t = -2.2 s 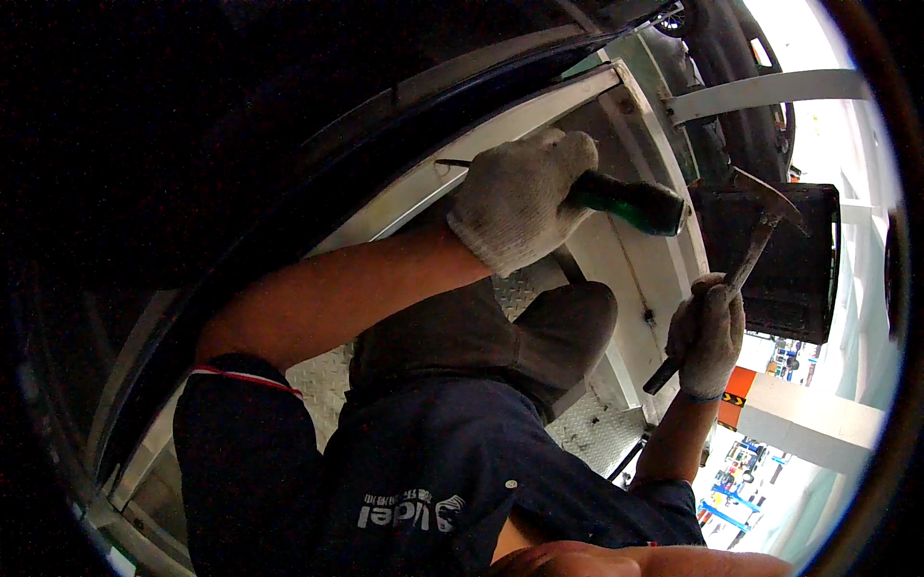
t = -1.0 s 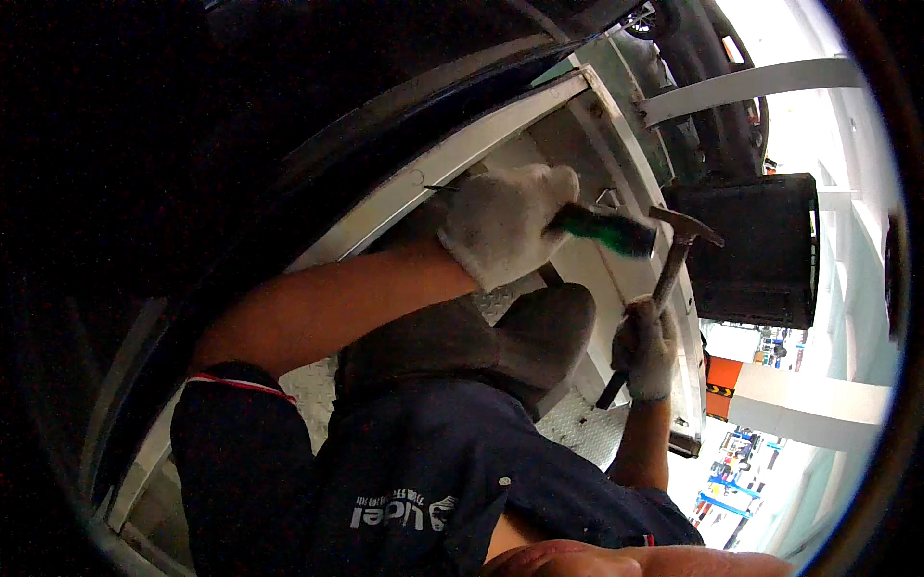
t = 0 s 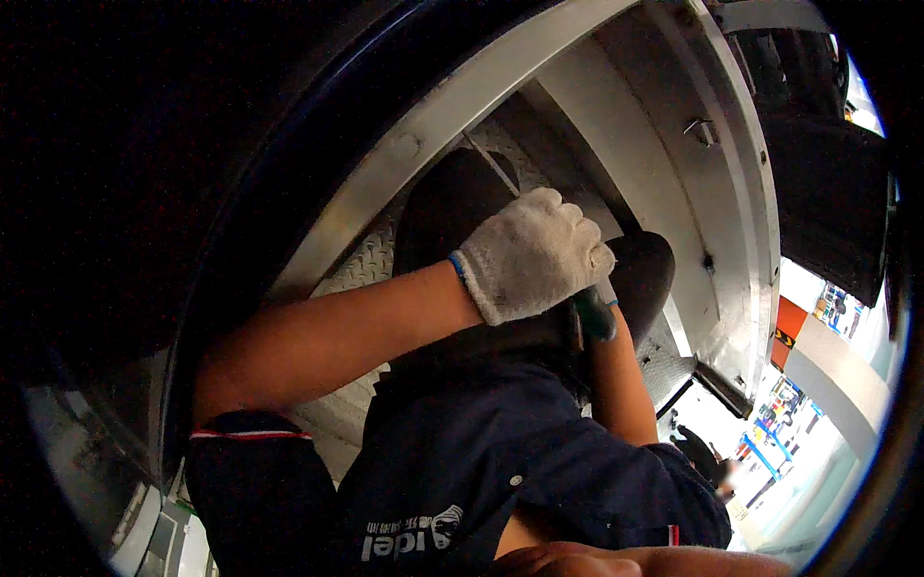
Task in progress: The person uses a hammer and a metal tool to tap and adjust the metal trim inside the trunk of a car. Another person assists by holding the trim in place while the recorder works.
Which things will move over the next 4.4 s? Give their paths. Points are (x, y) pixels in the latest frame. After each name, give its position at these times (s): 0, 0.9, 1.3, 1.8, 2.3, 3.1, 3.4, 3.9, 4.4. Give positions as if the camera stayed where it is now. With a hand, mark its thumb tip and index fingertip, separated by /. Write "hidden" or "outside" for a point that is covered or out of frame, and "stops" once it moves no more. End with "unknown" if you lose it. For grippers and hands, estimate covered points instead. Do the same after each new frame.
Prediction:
green-handled screwdriver: (556, 248) (545, 241) (547, 240) (550, 236) (549, 234) (612, 234) (650, 183) (626, 133) (595, 117)
small pick hammer: (577, 329) hidden hidden hidden hidden hidden hidden (755, 270) (839, 288)
left hand: (587, 266)/(583, 258) (577, 277)/(576, 270) (585, 281)/(582, 274) (581, 273)/(577, 264) (583, 272)/(580, 263) (636, 270)/(655, 235) (678, 213)/(669, 149) (670, 164)/(638, 110) (625, 141)/(602, 108)
right hand: (553, 257)/(551, 249) (536, 241)/(535, 225) (534, 237)/(534, 220) (534, 235)/(536, 215) (535, 239)/(537, 218) (520, 197)/(527, 171) (532, 189)/(541, 164) (734, 332)/(739, 246) (805, 359)/(806, 340)

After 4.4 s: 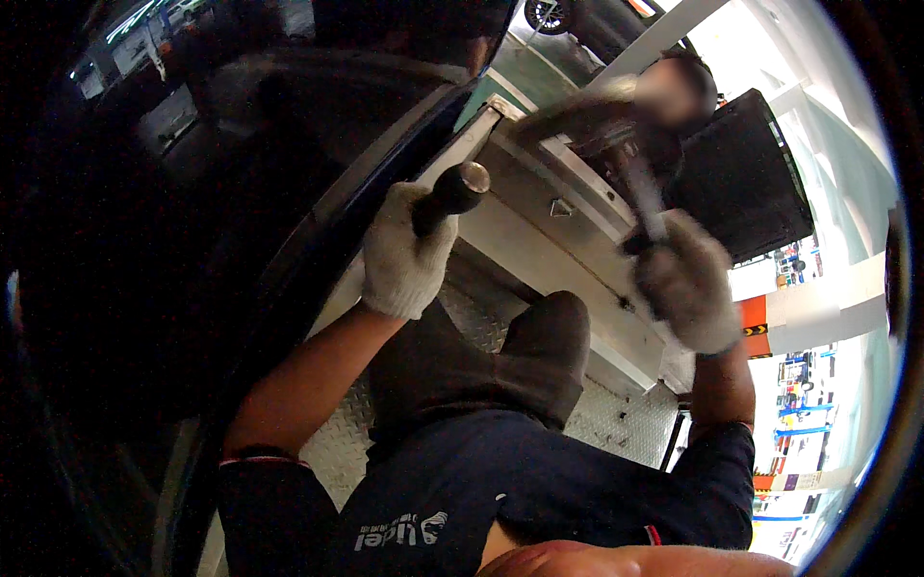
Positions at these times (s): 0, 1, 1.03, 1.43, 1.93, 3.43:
green-handled screwdriver: (433, 206) (492, 230) (489, 229) (458, 207) (455, 186) (417, 241)
small pick hammer: (645, 202) (661, 264) (660, 263) (687, 228) (827, 283) (557, 281)
left hand: (452, 212)/(436, 201) (501, 240)/(484, 217) (500, 237)/(482, 215) (481, 209)/(459, 195) (463, 187)/(442, 180) (439, 250)/(437, 225)
right hand: (659, 261)/(653, 252) (653, 289)/(634, 302) (654, 289)/(634, 302) (672, 272)/(644, 270) (838, 246)/(820, 248) (548, 299)/(540, 313)

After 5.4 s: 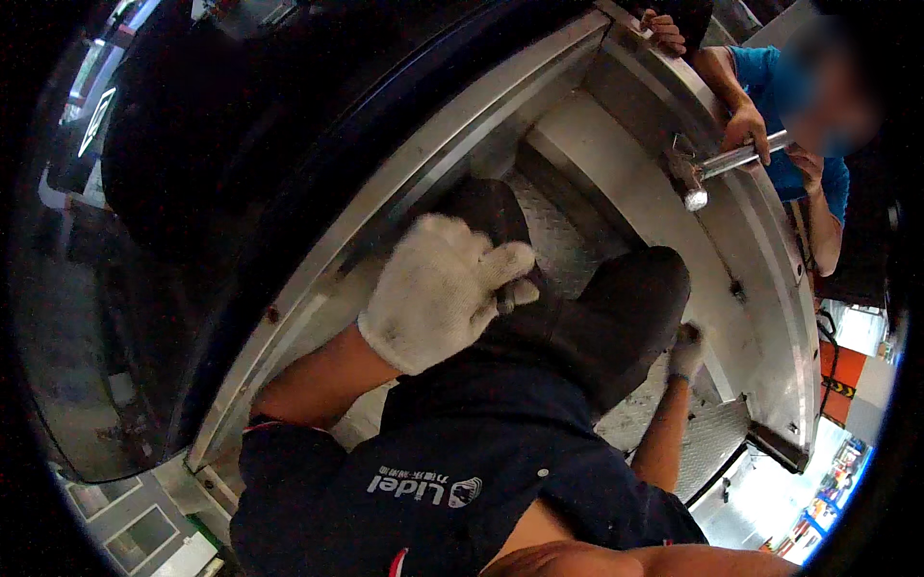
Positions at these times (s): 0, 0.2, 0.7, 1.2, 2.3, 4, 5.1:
heavy club hammer with metal handle: (722, 163) (722, 163) (719, 165) (637, 237) (697, 73) hidden (367, 127)
dark steel chisel: (484, 286) (523, 270) (480, 122) (458, 107) (448, 90) (457, 88) (464, 89)
left hand: (516, 296)/(510, 275) (558, 279)/(559, 249) (557, 151)/(541, 105) (529, 117)/(507, 84) (472, 28)/(485, 37) (500, 56)/(480, 65) (509, 64)/(486, 77)
right hand: (675, 327)/(682, 325) (745, 236)/(759, 200) (704, 172)/(706, 160) (666, 248)/(680, 220) unknown

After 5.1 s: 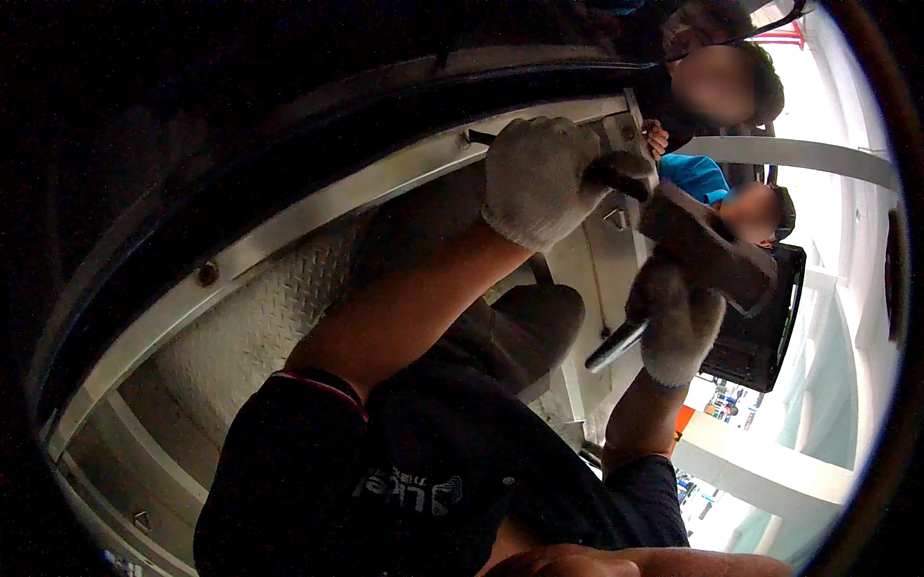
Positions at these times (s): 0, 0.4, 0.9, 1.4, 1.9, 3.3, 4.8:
heavy club hammer with metal handle: (676, 281) (778, 356) (691, 334) (682, 313) (790, 339) (682, 310) (685, 317)
left hand: (617, 178)/(585, 166) (629, 172)/(590, 159) (635, 157)/(595, 154) (621, 174)/(595, 157) (609, 164)/(588, 156) (612, 186)/(583, 167) (619, 169)/(595, 150)
right hand: (670, 267)/(687, 224) (791, 313)/(815, 283) (686, 310)/(693, 286) (677, 289)/(689, 263) (810, 314)/(810, 300) (678, 275)/(681, 255) (687, 291)/(686, 275)

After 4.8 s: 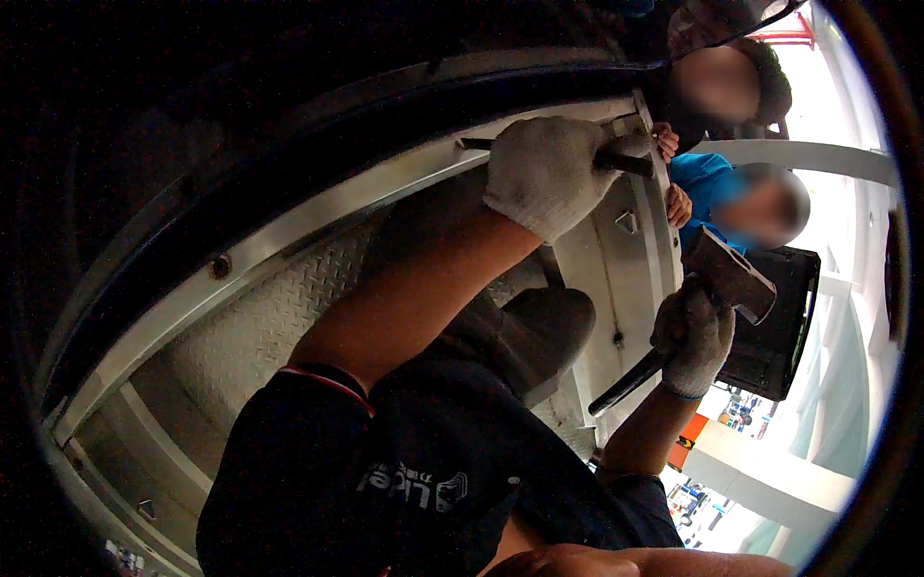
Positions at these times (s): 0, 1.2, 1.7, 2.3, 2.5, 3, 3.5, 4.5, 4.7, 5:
heavy club hammer with metal handle: (690, 320) (849, 306) (745, 311) (723, 301) (722, 294) (715, 260) (731, 292) (640, 343) (641, 341) (654, 337)
left hand: (621, 170)/(598, 152) (624, 128)/(595, 135) (634, 164)/(612, 148) (624, 159)/(611, 145) (634, 154)/(609, 149) (627, 135)/(593, 137) (629, 168)/(600, 157) (616, 194)/(597, 175) (619, 191)/(596, 172) (621, 177)/(597, 164)
right hand: (691, 294)/(692, 278) (843, 256)/(835, 244) (734, 278)/(751, 254) (725, 259)/(722, 235) (724, 254)/(718, 232) (723, 211)/(711, 181) (741, 241)/(735, 209) (651, 298)/(644, 302) (650, 296)/(644, 299) (657, 297)/(654, 287)

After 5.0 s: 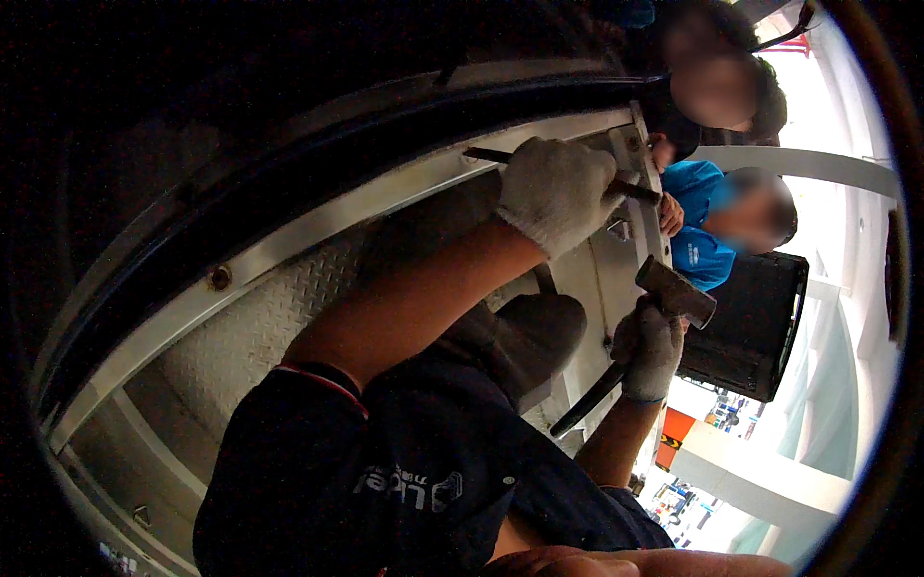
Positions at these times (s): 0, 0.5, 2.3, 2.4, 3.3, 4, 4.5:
heavy club hammer with metal handle: (642, 343) (710, 290) (510, 348) (508, 349) (493, 321) (471, 295) (490, 263)
dark steel chisel: (563, 175) (560, 143) (366, 200) (368, 197) (367, 189) (369, 194) (369, 197)
left hand: (617, 196)/(595, 183) (626, 152)/(599, 142) (395, 161)/(385, 206) (396, 159)/(385, 206) (393, 162)/(385, 207) (404, 155)/(386, 207) (419, 144)/(389, 188)
right hand: (647, 307)/(644, 297) (723, 252)/(717, 227) (496, 328)/(490, 325) (494, 327)/(489, 324) (482, 306)/(478, 313) (471, 298)/(468, 304) (519, 273)/(518, 264)

